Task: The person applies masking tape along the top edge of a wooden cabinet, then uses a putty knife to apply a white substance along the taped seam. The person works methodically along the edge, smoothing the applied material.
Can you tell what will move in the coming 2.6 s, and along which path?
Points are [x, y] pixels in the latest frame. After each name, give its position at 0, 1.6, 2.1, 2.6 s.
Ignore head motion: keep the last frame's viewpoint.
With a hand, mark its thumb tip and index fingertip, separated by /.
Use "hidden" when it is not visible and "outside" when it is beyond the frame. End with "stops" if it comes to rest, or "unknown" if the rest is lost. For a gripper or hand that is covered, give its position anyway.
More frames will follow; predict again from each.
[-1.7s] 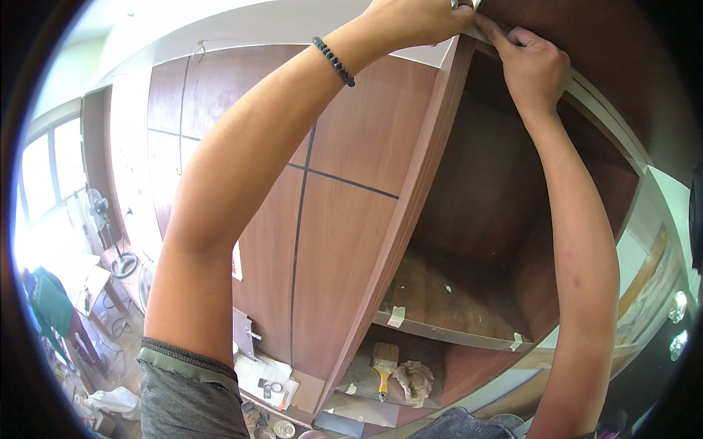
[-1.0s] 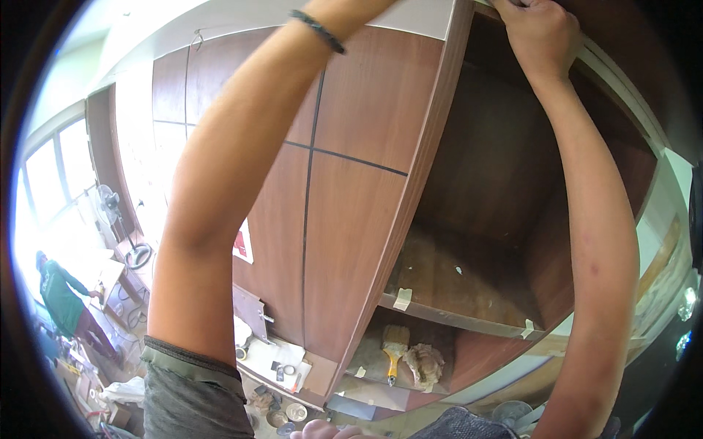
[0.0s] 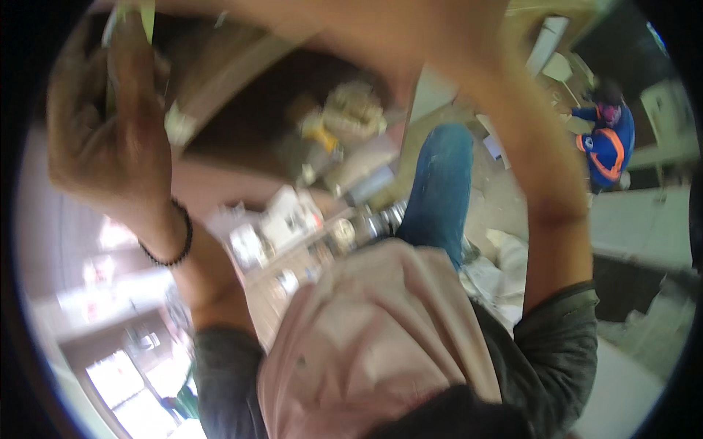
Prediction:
roll of masking tape: [136, 26] outside outside hidden

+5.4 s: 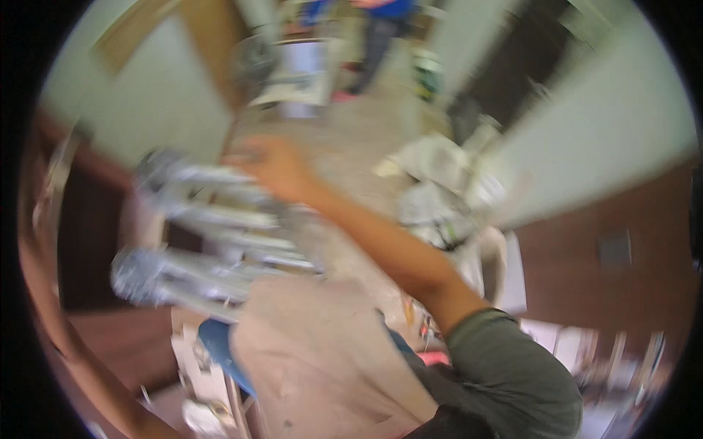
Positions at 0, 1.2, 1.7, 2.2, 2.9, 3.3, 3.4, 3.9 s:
flat metal putty knife: hidden [513, 328] [502, 347] [296, 136] [260, 183] [271, 191] [246, 147] hidden
left hand: [80, 240]/[72, 206] [253, 271]/[254, 263] [220, 290]/[220, 273] [111, 254]/[99, 243] [151, 282]/[144, 281] [177, 293]/[179, 287] [177, 291]/[180, 286] [178, 282]/[181, 268]
right hand: [233, 173]/[240, 163] [509, 327]/[496, 347] [480, 340]/[490, 337] [307, 160]/[301, 142] [265, 186]/[275, 175] [270, 185]/[285, 182] [242, 147]/[261, 146] unknown

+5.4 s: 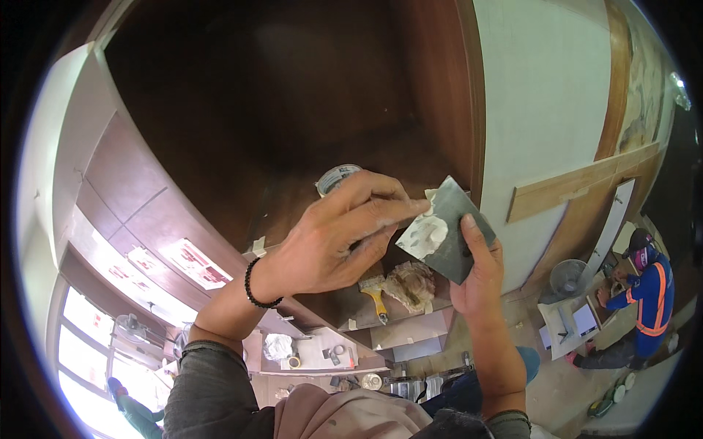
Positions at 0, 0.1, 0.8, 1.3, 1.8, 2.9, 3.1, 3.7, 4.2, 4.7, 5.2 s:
flat metal putty knife: [446, 230] [443, 232] [454, 241] [457, 235] [445, 228] [448, 230] [446, 230] [451, 231] [427, 245] [427, 252] [422, 254]
left hand: [385, 229]/[419, 208] [386, 228]/[424, 209] [384, 258]/[435, 248] [345, 210]/[390, 174] unknown
right hand: [472, 218]/[455, 211] [469, 217]/[454, 213] [471, 224]/[458, 223] [475, 218]/[469, 212] [465, 213]/[453, 217] [467, 213]/[459, 223] [466, 213]/[457, 221] [472, 216]/[463, 219] [443, 226]/[429, 221] [439, 231]/[427, 234] [436, 234]/[423, 234]

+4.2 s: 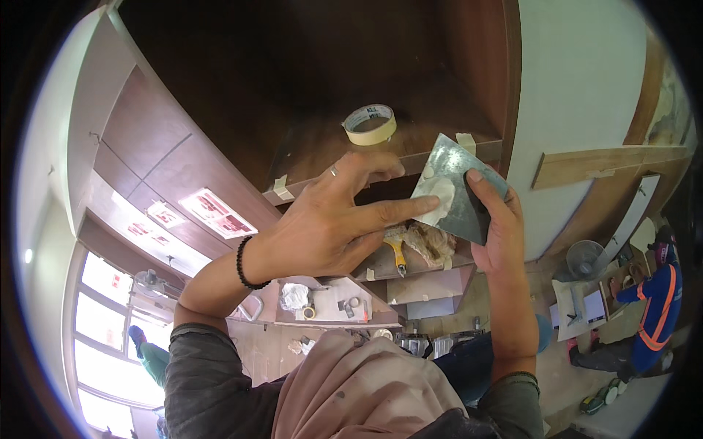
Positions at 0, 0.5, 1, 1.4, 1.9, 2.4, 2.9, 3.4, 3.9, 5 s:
left hand: [362, 220]/[428, 205] [376, 216]/[437, 211] [371, 230]/[427, 220] [367, 221]/[421, 206] [220, 73]/outside unknown
right hand: [477, 172]/[462, 166] [471, 177]/[458, 179] [468, 180]/[454, 180] [464, 179]/[450, 179] [479, 178]/[474, 171] [479, 173]/[467, 168] [477, 173]/[466, 172] [474, 172]/[463, 173] [468, 176]/[459, 177] [466, 176]/[456, 183]

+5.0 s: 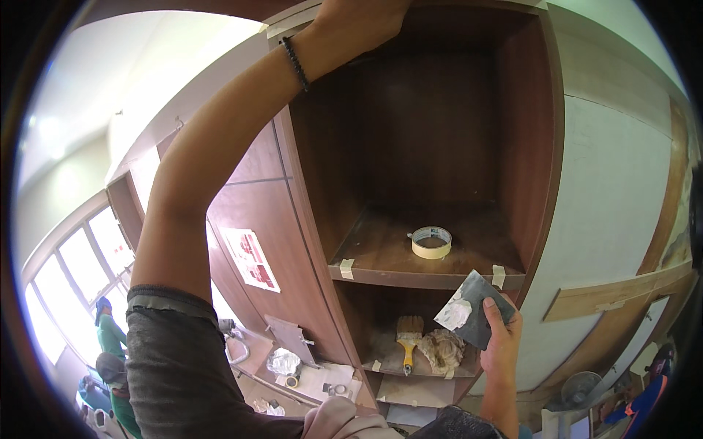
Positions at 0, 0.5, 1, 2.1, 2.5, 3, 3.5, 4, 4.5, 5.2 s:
flat metal putty knife: [476, 309] [476, 305] [461, 310] [456, 308] [464, 307] [474, 302] [474, 302] [474, 303] [475, 307] [480, 309]
left hand: [392, 5]/outside [280, 78]/[298, 57] [396, 311]/[448, 314] [396, 308]/[442, 309] [384, 300]/[425, 291] [295, 43]/[278, 30] [300, 30]/[311, 26] [295, 32]/[306, 21] [310, 13]/[348, 14] [285, 27]/[309, 21]
right hand: [490, 297]/[481, 301] [498, 293]/[492, 292] [474, 298]/[464, 296] [470, 295]/[458, 296] [478, 298]/[479, 288] [485, 292]/[490, 287] [490, 291]/[493, 286] [487, 294]/[490, 288] [491, 296]/[493, 287] [496, 299]/[492, 298]

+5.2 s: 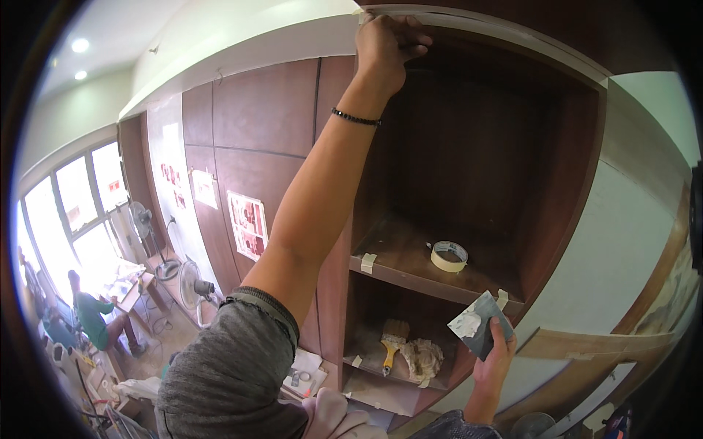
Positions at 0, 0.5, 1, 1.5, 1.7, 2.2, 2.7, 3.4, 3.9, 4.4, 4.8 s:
left hand: [383, 17]/[408, 21] [468, 16]/[499, 37] [397, 28]/[384, 13] [423, 39]/[429, 27] [397, 29]/[394, 13] [479, 31]/[496, 41] [472, 261]/[518, 258] [426, 330]/[470, 333] [434, 324]/[475, 322] [423, 325]/[461, 325] [370, 48]/[354, 22]

